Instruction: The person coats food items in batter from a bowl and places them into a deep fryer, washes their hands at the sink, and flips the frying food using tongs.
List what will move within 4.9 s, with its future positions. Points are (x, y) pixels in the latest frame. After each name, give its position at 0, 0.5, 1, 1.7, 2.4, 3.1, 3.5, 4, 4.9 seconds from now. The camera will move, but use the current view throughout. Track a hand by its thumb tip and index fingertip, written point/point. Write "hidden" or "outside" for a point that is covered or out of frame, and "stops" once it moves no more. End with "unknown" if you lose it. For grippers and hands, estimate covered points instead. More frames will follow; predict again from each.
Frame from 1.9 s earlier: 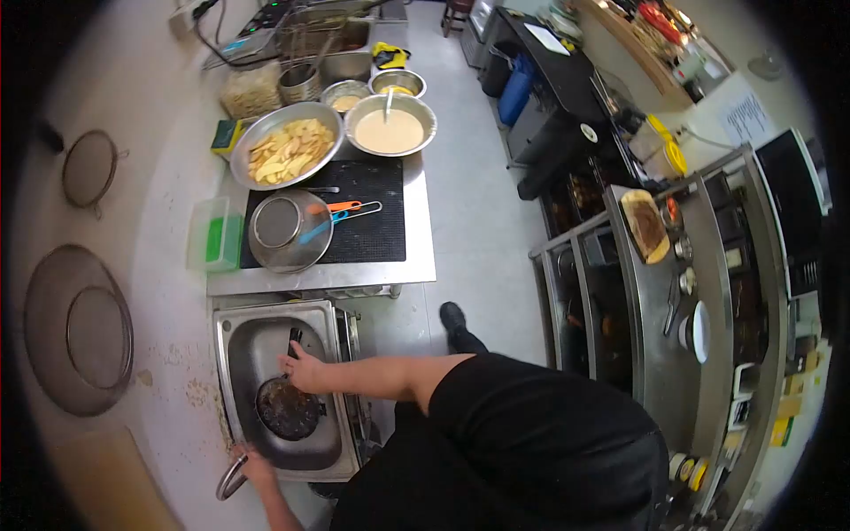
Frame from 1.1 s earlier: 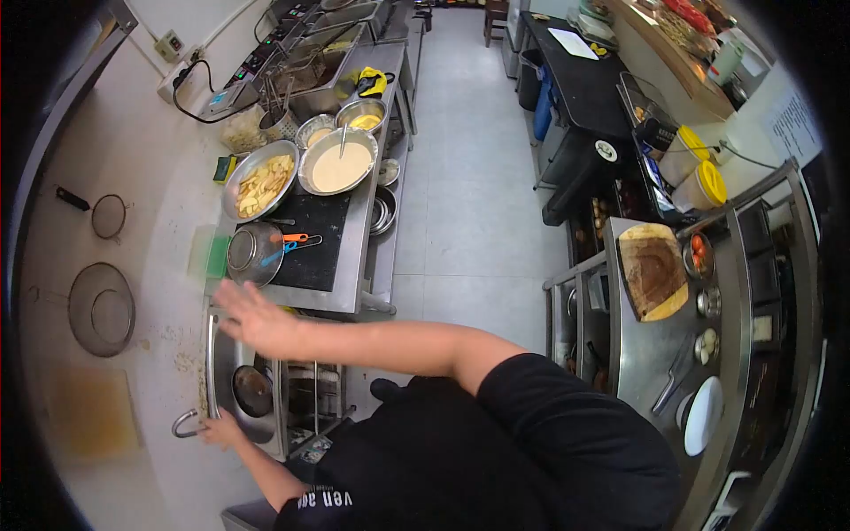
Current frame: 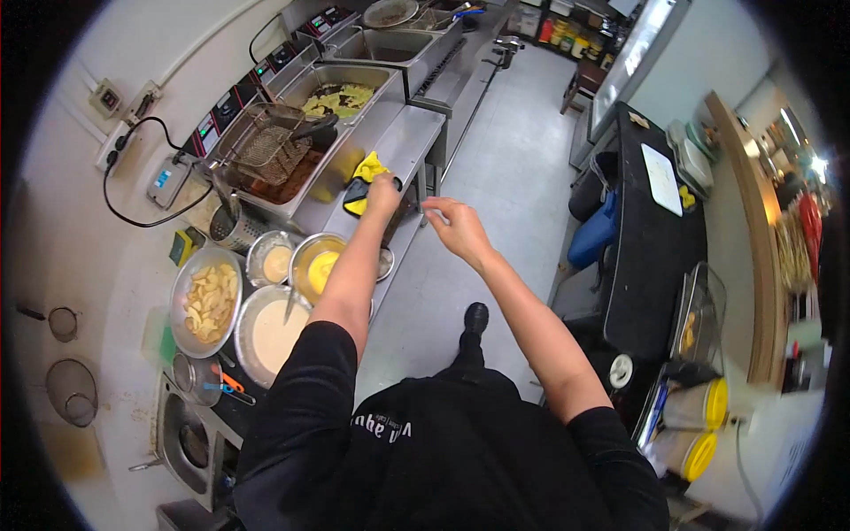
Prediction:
yellow and black cloth: (365, 185) (437, 156) (463, 119) (440, 101) (496, 72) (446, 117) (381, 159) stops
long-handled round mesh skimmer: (390, 12) (390, 12) (390, 12) (390, 12) (390, 12) (390, 12) (390, 12) (391, 7) (574, 108)
left hand: (395, 188)/(393, 174) (429, 115)/(430, 125) (452, 74)/(459, 70) (440, 82)/(445, 97) (498, 54)/(511, 50) (447, 91)/(443, 89) (423, 148)/(405, 135) (419, 151)/(402, 139) (520, 126)/(514, 129)
right hand: (428, 214)/(425, 205) (445, 121)/(425, 139) (472, 82)/(457, 90) (463, 78)/(444, 88) (516, 45)/(509, 53) (460, 88)/(453, 93) outside outside (606, 140)/(606, 144)

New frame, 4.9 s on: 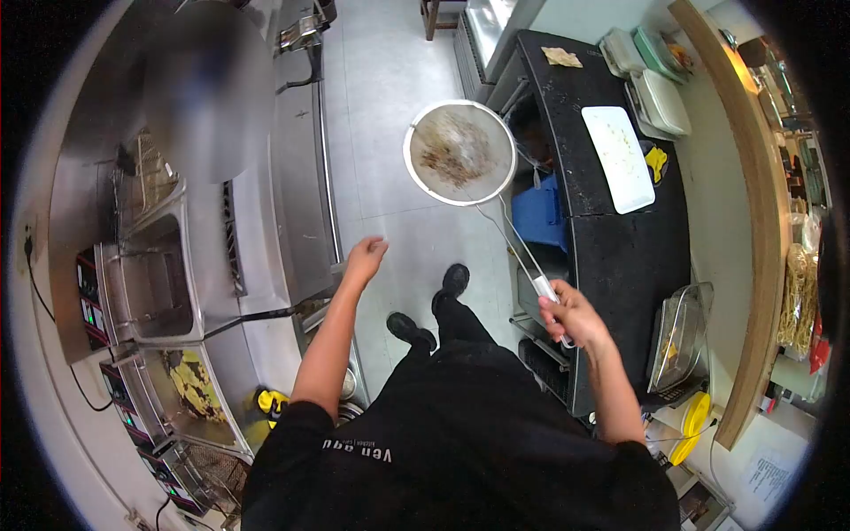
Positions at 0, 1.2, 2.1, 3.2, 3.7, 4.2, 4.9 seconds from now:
long-handled round mesh skimmer: (460, 153) (524, 126) (412, 112) (112, 263) (121, 298) (133, 363) outside
left hand: (385, 244)/(379, 241) (400, 182)/(398, 184) (413, 224)/(405, 221) (254, 387)/(258, 385) (275, 383)/(274, 382) (329, 419)/(337, 419) outside
right hand: (541, 298)/(542, 295) (529, 184)/(541, 179) (513, 226)/(508, 234) (250, 334)/(250, 319) (256, 349)/(254, 334) (278, 367)/(273, 359) outside

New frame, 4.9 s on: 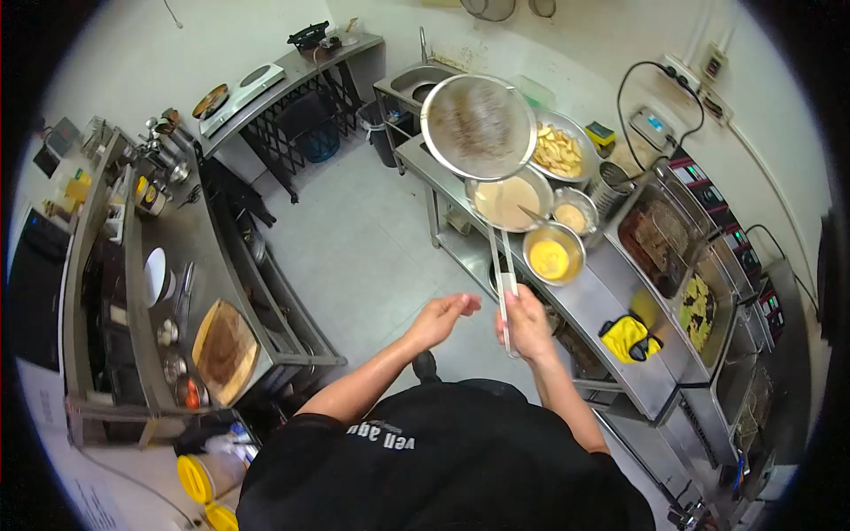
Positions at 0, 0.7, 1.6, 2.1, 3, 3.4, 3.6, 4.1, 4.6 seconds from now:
long-handled round mesh skimmer: (478, 127) (364, 64) (412, 60) (441, 62) (443, 49) (455, 47) (466, 47) (513, 129) (546, 498)
left hand: (469, 301)/(476, 304) (354, 127)/(359, 132) (360, 94)/(357, 97) (389, 92)/(386, 94) (382, 77)/(378, 80) (380, 70)/(378, 74) (380, 71)/(377, 77) (348, 181)/(355, 189) (386, 341)/(408, 353)
right hand: (509, 291)/(501, 297) (357, 138)/(357, 142) (572, 117)/(576, 120) (628, 162)/(639, 181) (588, 92)/(599, 79) (423, 76)/(418, 86) (381, 79)/(386, 89) (331, 171)/(349, 177) (383, 389)/(383, 382)

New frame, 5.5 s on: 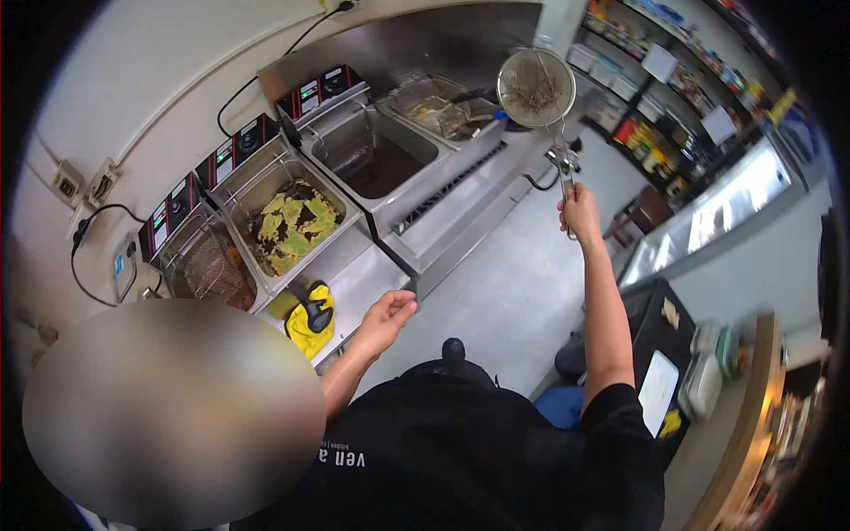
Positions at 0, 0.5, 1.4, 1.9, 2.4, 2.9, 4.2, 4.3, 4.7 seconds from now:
long-handled round mesh skimmer: (535, 88) (459, 77) (455, 85) stops
metal tongs: hidden (492, 110) (454, 122) (480, 117) (295, 210) (290, 182) (293, 180) (292, 176) (287, 181)
left hand: (415, 307)/(415, 300) (413, 276)/(406, 275) (385, 312)/(369, 308) (303, 364)/(297, 360) (330, 357)/(315, 342) stops
right hand: (567, 193)/(564, 195) (517, 134)/(516, 129) (460, 132)/(463, 136) (513, 134)/(518, 133) (348, 195)/(338, 182) (323, 165)/(316, 162) (328, 170)/(329, 166) (323, 168)/(328, 162) (315, 174)/(321, 168)

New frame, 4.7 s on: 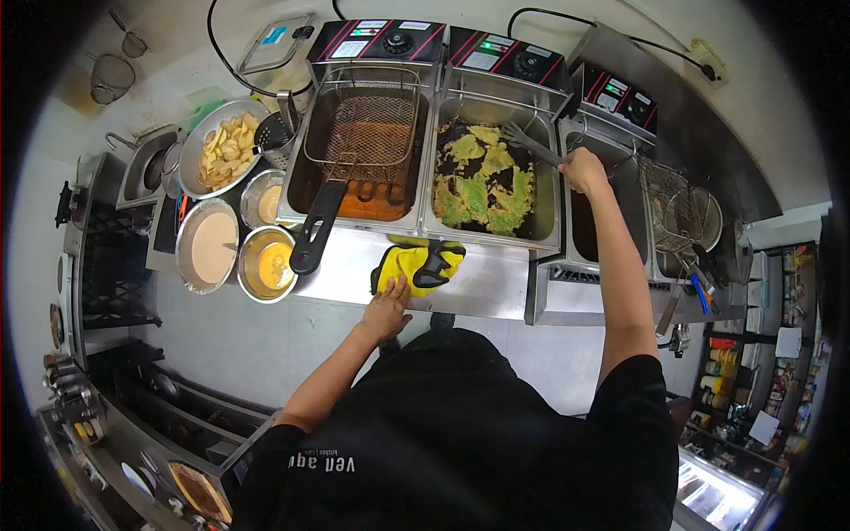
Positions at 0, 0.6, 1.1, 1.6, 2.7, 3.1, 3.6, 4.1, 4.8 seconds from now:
metal tongs: (534, 146) (538, 145) (544, 169) (547, 160) (551, 147) (557, 143) (457, 135) (525, 149) (530, 183)
battered green leaf: (475, 139) (475, 139) (475, 139) (475, 139) (485, 132) (501, 140) (463, 148) (458, 139) (469, 142)
left hand: (408, 319)/(406, 286) (292, 224)/(348, 228) (313, 229)/(339, 222) stops
right hand: (560, 169)/(568, 169) (568, 171)/(571, 168) (569, 186)/(573, 194) (580, 189)/(582, 188) (590, 175)/(594, 165) (595, 169)/(599, 159) (494, 147)/(495, 148) (575, 168)/(574, 168) (563, 206)/(563, 201)

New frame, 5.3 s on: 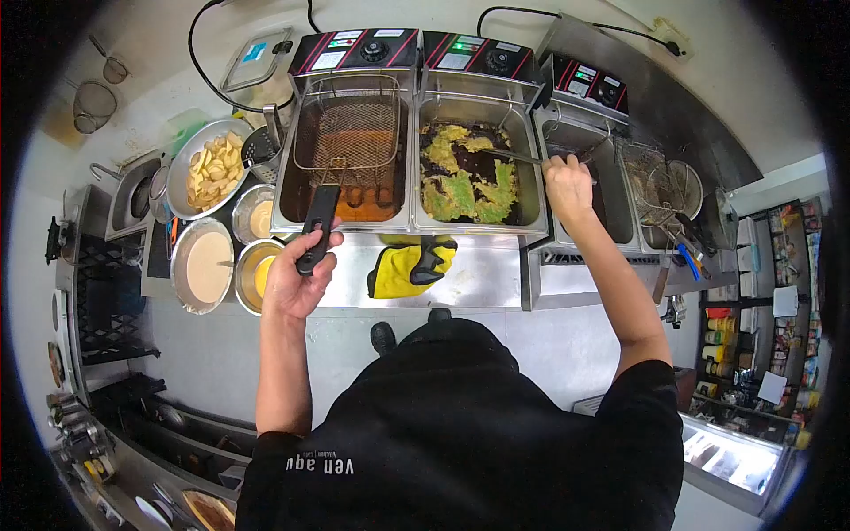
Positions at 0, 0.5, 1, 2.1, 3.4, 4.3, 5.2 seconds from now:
metal tongs: (511, 155) (521, 156) (511, 146) (501, 207) (508, 193) (510, 171) (488, 152)
right hand: (552, 175)/(551, 172) (557, 174)/(560, 167) (549, 167)/(551, 157) (552, 217)/(548, 214) (567, 217)/(557, 198) (569, 170)/(564, 162) (543, 144)/(535, 134)

